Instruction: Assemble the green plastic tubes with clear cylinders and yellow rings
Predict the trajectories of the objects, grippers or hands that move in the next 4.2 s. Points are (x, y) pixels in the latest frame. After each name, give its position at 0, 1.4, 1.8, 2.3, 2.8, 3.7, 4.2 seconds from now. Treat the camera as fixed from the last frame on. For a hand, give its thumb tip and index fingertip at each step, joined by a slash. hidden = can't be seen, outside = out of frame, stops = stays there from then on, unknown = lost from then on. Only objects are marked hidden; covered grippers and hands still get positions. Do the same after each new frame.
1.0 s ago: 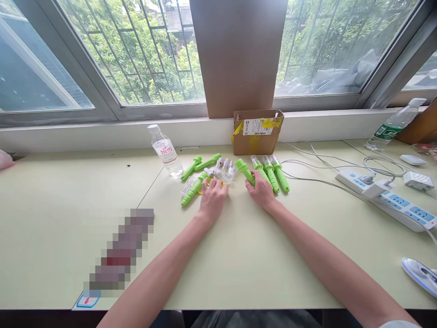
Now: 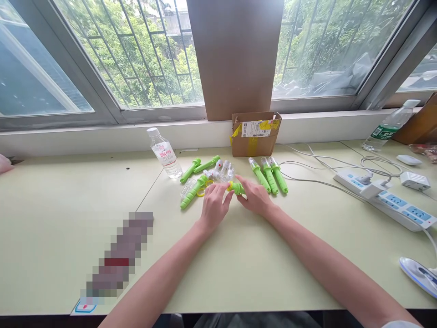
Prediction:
yellow ring: (230, 186) (244, 181) (245, 186) (248, 188) (247, 187) (251, 189) (252, 190)
left hand: (232, 193)/(231, 186) (236, 197)/(236, 190) (236, 199)/(236, 193) (238, 200)/(238, 193) stops
right hand: (240, 194)/(236, 178) (237, 189)/(243, 183) (238, 196)/(244, 186) (241, 198)/(245, 188) (240, 198)/(247, 186) (243, 197)/(244, 181) (242, 199)/(245, 180)

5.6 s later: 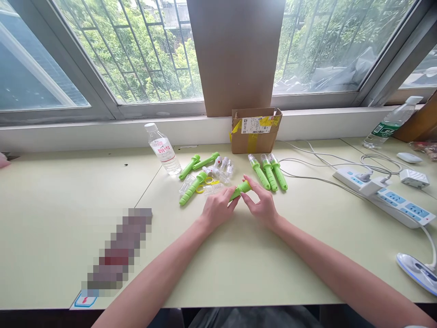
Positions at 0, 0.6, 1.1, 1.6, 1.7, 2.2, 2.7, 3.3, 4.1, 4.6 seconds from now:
left hand: (237, 197)/(236, 190) (238, 198)/(237, 190) (241, 197)/(240, 192) (242, 195)/(242, 193) (243, 196)/(243, 194) (241, 193)/(244, 194) (244, 195)/(243, 193) (242, 193)/(241, 193) (243, 196)/(243, 195) (243, 196)/(243, 196)

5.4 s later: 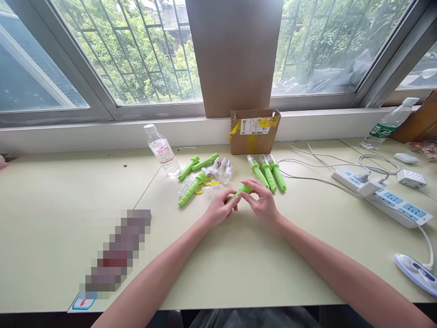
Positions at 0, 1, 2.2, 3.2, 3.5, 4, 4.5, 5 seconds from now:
left hand: (241, 197)/(242, 197) (243, 202)/(238, 200) (242, 199)/(239, 202) (240, 205)/(228, 199) (242, 202)/(233, 202) (240, 196)/(241, 205) (243, 204)/(232, 201) (241, 198)/(239, 200)
right hand: (242, 193)/(241, 183) (241, 196)/(252, 191) stops

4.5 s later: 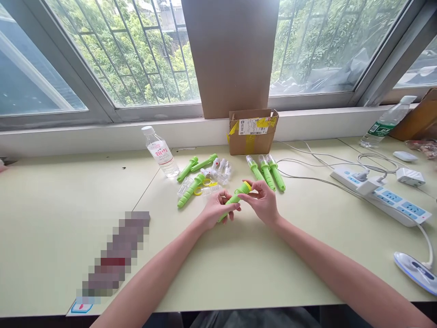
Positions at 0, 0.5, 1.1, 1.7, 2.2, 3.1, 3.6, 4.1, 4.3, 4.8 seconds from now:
green plastic tube: (233, 201) (235, 197) (234, 195) (234, 196) (235, 195) (232, 195) (234, 195) (235, 195) (234, 196) (235, 192)
left hand: (241, 205)/(231, 202) (239, 198)/(238, 201) (239, 199)/(237, 201) (241, 202)/(232, 199) (238, 198)/(236, 206) (237, 200)/(230, 199) (236, 197)/(235, 203) (235, 194)/(236, 205) (234, 193)/(236, 202) (237, 197)/(235, 202)

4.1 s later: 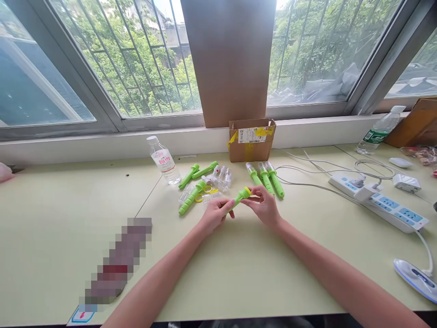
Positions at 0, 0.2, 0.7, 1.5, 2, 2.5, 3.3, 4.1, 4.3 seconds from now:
left hand: (236, 201)/(237, 212) (235, 200)/(237, 208) (237, 204)/(236, 209) (237, 204)/(233, 207) (235, 201)/(235, 209) (236, 202)/(233, 208) (236, 203)/(229, 206) (234, 201)/(235, 211) (233, 200)/(235, 210)

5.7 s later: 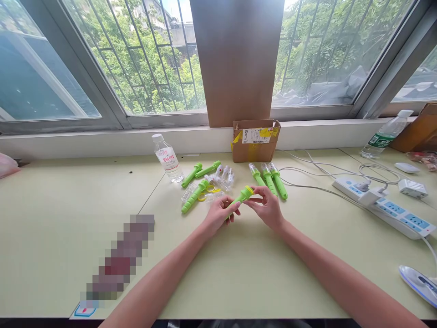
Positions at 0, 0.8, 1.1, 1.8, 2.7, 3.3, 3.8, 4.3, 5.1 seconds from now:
green plastic tube: (238, 201) (236, 203) (235, 209) (234, 206) (234, 209) (233, 206) (231, 210) (234, 204) (235, 204)

